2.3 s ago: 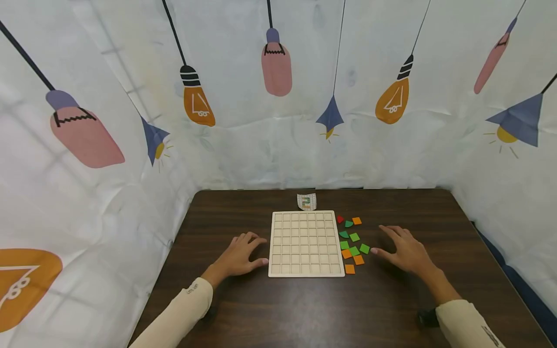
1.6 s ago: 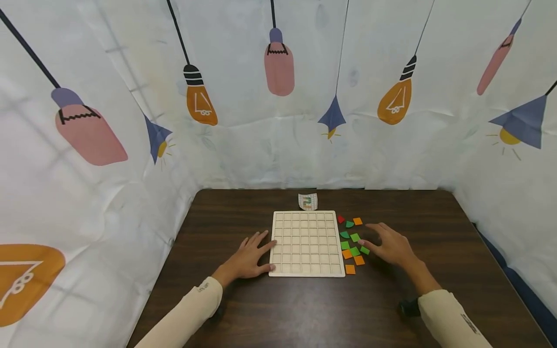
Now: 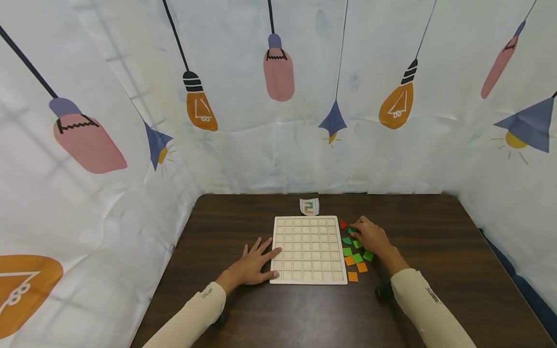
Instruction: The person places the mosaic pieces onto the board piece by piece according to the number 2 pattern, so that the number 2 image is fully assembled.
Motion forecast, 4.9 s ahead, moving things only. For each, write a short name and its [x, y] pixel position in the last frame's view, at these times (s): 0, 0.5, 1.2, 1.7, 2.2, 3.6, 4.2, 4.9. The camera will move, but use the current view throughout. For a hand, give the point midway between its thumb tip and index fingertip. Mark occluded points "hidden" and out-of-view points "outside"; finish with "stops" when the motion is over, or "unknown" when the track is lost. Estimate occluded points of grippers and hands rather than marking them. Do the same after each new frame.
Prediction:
dark green quarter-circle tile: [351, 230] [351, 231] [351, 230] [351, 230] [350, 228] [334, 229] [331, 228] [328, 227]
right hand: [344, 232] [343, 232] [341, 234] [342, 236] [340, 232] [325, 232] [322, 232] [319, 231]

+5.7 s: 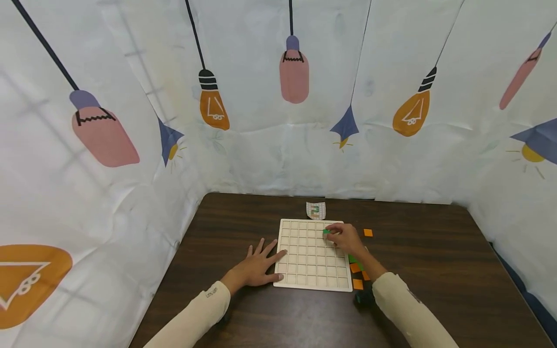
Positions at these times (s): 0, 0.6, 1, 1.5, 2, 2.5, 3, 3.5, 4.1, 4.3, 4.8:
right hand: [318, 235] [313, 236] [312, 236] [311, 236] [311, 236] [312, 236] [332, 234] [355, 245] [358, 252] stops

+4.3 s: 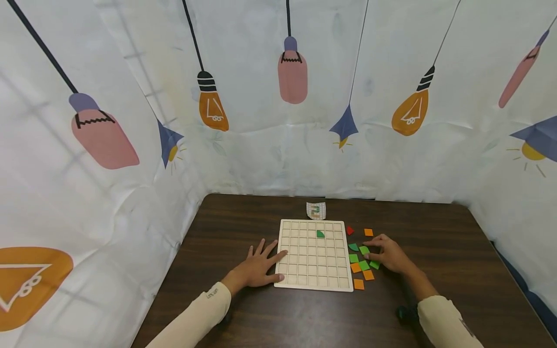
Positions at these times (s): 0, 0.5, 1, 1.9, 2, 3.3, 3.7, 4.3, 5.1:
light green square tile: [364, 249] [364, 249] [365, 249] [365, 244] [365, 244] [349, 235] [339, 232] [326, 234] [316, 232]
right hand: [358, 252] [357, 253] [358, 253] [359, 247] [359, 247] [341, 238] [332, 236] [319, 237] [307, 236]

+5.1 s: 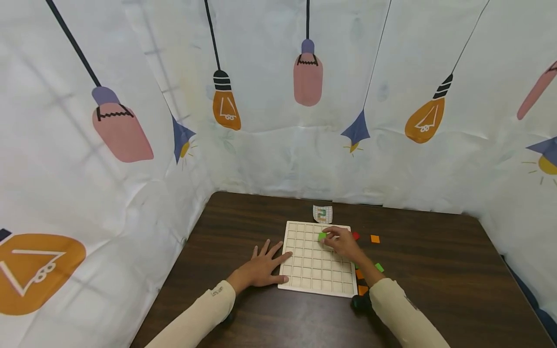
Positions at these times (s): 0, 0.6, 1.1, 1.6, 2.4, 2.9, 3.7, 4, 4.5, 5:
right hand: [313, 239] [310, 238] [310, 238] [309, 239] [308, 238] [308, 238] [336, 236] [358, 236] [370, 243] [368, 240]

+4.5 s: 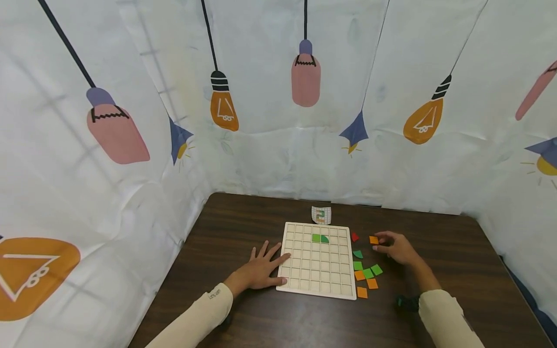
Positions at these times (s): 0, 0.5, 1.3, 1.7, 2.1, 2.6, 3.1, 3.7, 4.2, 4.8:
orange square tile: [374, 240] [374, 240] [374, 241] [374, 242] [374, 240] [370, 241] [359, 240] [341, 236] [328, 235] [316, 236]
right hand: [368, 244] [367, 241] [367, 244] [367, 244] [366, 243] [362, 245] [353, 243] [334, 239] [321, 239] [308, 239]

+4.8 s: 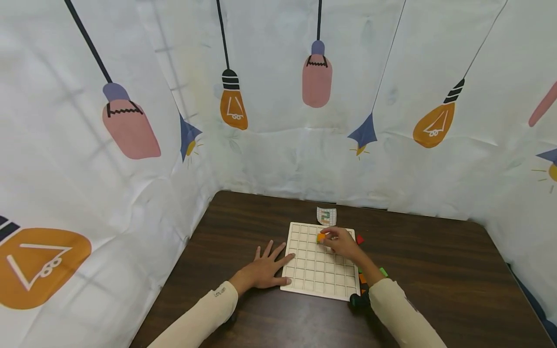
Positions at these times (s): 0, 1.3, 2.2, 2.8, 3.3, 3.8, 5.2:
right hand: [313, 240] [303, 240] [303, 240] [302, 240] [309, 238] [326, 239] [372, 268]

